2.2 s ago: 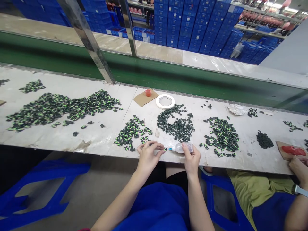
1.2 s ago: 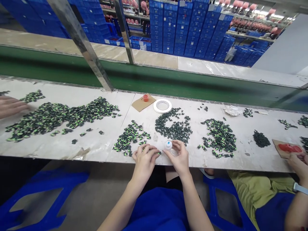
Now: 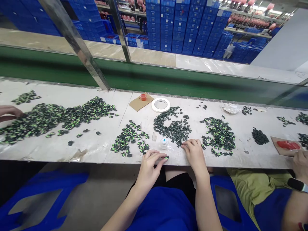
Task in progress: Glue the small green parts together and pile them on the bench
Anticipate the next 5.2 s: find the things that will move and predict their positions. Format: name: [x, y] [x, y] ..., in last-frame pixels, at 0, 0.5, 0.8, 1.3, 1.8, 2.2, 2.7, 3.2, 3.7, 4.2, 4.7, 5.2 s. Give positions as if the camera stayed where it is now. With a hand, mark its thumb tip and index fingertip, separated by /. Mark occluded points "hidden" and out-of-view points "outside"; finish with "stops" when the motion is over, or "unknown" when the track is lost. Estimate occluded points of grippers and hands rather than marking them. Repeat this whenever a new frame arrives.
clear glue bottle with blue tip: [164, 143] [164, 143] [164, 143] [164, 143] [164, 143] [164, 143] [164, 143] [164, 143] [180, 142] [184, 149] [182, 148] [181, 148]
small green and black part: [167, 157] [170, 155] [170, 154] [170, 155] [171, 159] [170, 163] [171, 162] hidden hidden hidden hidden hidden
small dark green piece: [182, 146] [174, 152] [172, 152] [171, 155] [172, 159] [171, 163] [172, 162] hidden hidden hidden hidden hidden
small green and black part: hidden hidden hidden hidden hidden hidden hidden hidden [156, 139] [165, 148] stops
left hand: [163, 158]/[166, 157] [168, 157]/[171, 154] [167, 156]/[170, 154] [168, 157]/[171, 155] [169, 161]/[170, 156] [171, 165]/[170, 157] [169, 163]/[169, 156] [146, 137]/[149, 137] [154, 139]/[157, 141] [163, 151]/[166, 146] stops
right hand: [183, 144]/[181, 146] [176, 152]/[173, 151] [172, 154]/[170, 154] [173, 158]/[171, 158] [172, 162]/[172, 154] [171, 165]/[173, 159] [176, 163]/[173, 159] [165, 149]/[171, 139] [177, 147]/[181, 145] [185, 145]/[185, 150] [182, 145]/[183, 151] [182, 145]/[183, 151]

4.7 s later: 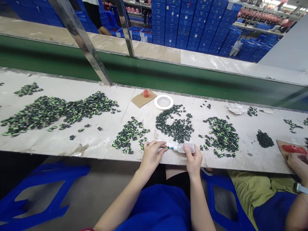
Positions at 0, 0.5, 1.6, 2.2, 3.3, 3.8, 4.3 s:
clear glue bottle with blue tip: [184, 148] [184, 148] [185, 145] [164, 146] stops
small green and black part: [167, 148] [167, 148] [168, 147] [149, 146] [171, 157] [172, 157] [174, 161]
left hand: [165, 149]/[167, 145] [165, 149]/[167, 145] [165, 149]/[167, 148] [146, 147]/[147, 146] [168, 158]/[173, 157] [169, 159]/[173, 157] [172, 162]/[175, 161]
right hand: [185, 145]/[185, 151] [185, 145]/[185, 151] [181, 151]/[190, 147] [181, 145]/[183, 146] [175, 159]/[172, 158] [175, 160]/[172, 159] [176, 163]/[174, 163]

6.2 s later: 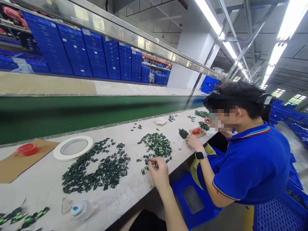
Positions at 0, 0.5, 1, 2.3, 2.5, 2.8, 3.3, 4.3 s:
clear glue bottle with blue tip: [82, 210] [82, 210] [113, 189] [131, 176] [124, 181] [123, 182] [121, 183] [129, 176]
right hand: [149, 165]/[146, 162] outside/[86, 195] [100, 208]/[115, 190] [134, 170]/[136, 173] [126, 176]/[130, 177] [124, 177]/[128, 179] [123, 178]/[128, 181] [132, 171]/[134, 173]

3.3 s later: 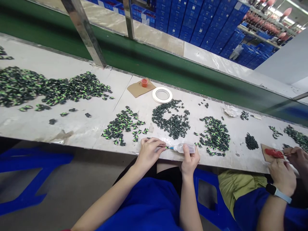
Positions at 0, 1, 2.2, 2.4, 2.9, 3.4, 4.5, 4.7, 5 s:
clear glue bottle with blue tip: [184, 148] [192, 149] [164, 138] stops
small green and black part: [167, 148] [167, 147] [151, 145] [153, 144] [159, 148] [168, 153] [170, 156] stops
small dark green piece: hidden hidden hidden hidden [183, 134] [172, 151] [172, 156] stops
left hand: [165, 148]/[166, 146] [165, 148]/[166, 146] [147, 145]/[150, 145] [149, 145]/[152, 144] [157, 148]/[162, 145] [166, 154]/[173, 150] [167, 158]/[172, 155] [167, 160]/[171, 159] [169, 160]/[171, 159]
right hand: [185, 145]/[184, 149] [193, 146]/[191, 148] [170, 133]/[171, 132] [170, 133]/[171, 132] [182, 136]/[186, 136] [175, 151]/[174, 149] [172, 161]/[174, 150] [171, 161]/[174, 154] [171, 161]/[173, 154]

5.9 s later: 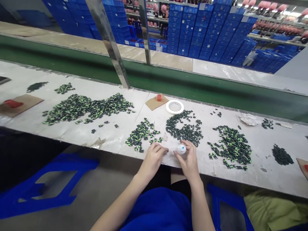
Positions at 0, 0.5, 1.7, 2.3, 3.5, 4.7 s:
clear glue bottle with blue tip: [181, 150] [200, 155] [191, 154] [192, 153] [209, 146] [209, 146]
small green and black part: [167, 151] [174, 152] [175, 153] [175, 153] stops
left hand: [165, 151]/[170, 151] [172, 153]/[176, 149] [172, 153]/[174, 151] [172, 153]/[174, 151] [172, 153]/[174, 154] [172, 156]/[171, 156]
right hand: [175, 152]/[180, 147] [204, 153]/[199, 155] [193, 149]/[191, 154] [193, 149]/[191, 154] [190, 149]/[185, 148] [186, 153]/[180, 149]

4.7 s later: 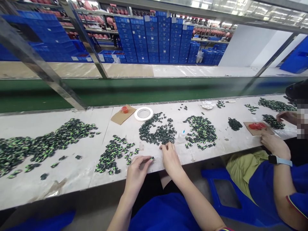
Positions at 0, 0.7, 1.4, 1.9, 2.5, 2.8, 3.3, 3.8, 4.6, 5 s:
clear glue bottle with blue tip: [181, 137] [181, 137] [181, 137] [181, 137] [181, 137] [181, 137] [181, 137] [189, 143] [178, 147] [174, 149]
small green and black part: [153, 158] [155, 156] [159, 158] [160, 158] [163, 158] [175, 154] hidden hidden hidden hidden
small dark green piece: [160, 147] [157, 155] [160, 157] [161, 157] [163, 157] [176, 154] hidden hidden hidden hidden
left hand: [151, 159]/[151, 159] [154, 157]/[156, 156] [157, 160]/[160, 158] [158, 161]/[161, 158] [161, 160]/[163, 157] [157, 156]/[157, 147] [137, 149]/[143, 149] [156, 152]/[156, 154] [159, 158]/[155, 157] [154, 157]/[156, 154]
right hand: [165, 151]/[159, 149] [157, 156]/[157, 156] [162, 161]/[160, 160] [163, 160]/[160, 157] [162, 160]/[164, 152] [178, 153]/[179, 148] [177, 139]/[184, 135] [185, 146]/[190, 145] [177, 144]/[178, 149] [171, 147]/[173, 151]

